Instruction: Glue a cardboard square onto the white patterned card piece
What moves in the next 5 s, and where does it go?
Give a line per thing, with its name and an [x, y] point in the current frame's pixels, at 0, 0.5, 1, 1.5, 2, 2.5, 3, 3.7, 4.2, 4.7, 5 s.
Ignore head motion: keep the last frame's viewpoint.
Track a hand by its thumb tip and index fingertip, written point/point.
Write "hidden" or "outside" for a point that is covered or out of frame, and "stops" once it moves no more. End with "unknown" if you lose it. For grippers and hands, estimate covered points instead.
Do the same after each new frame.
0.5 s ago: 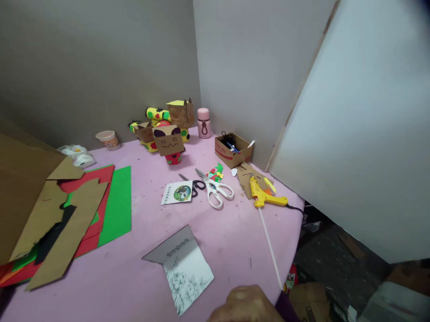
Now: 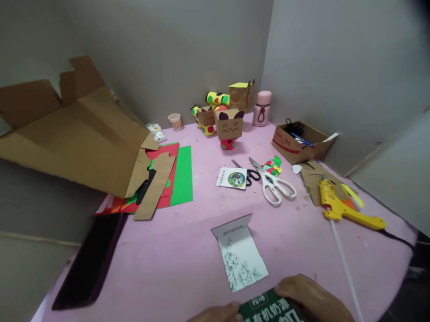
cardboard square with green printed back: hidden [259, 302] [250, 267] stops

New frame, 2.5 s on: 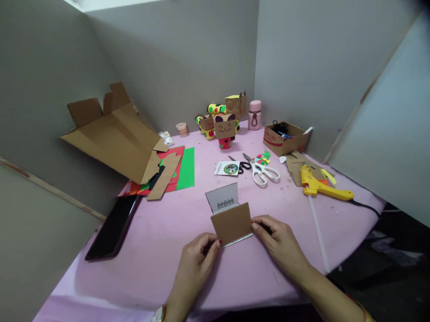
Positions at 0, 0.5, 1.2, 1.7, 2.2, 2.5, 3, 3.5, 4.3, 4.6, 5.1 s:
right hand: [255, 224]/[248, 226] [255, 224]/[248, 225] [255, 225]/[249, 227] [255, 224]/[248, 226] [255, 224]/[249, 227] [255, 225]/[249, 227] [255, 225]/[250, 228] [255, 225]/[249, 228] [256, 226]/[250, 231] stops

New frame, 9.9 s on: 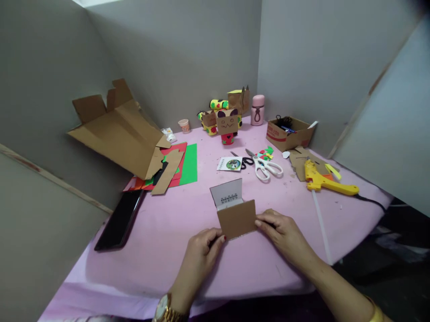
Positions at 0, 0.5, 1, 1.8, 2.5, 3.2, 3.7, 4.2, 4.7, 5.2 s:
left hand: [224, 237]/[229, 242] [223, 238]/[229, 243] [225, 236]/[228, 241] [224, 236]/[229, 242] [223, 236]/[227, 246] [223, 239]/[225, 249] [222, 239]/[222, 252] [222, 240]/[222, 251] [224, 240]/[226, 246] [222, 240]/[224, 250]

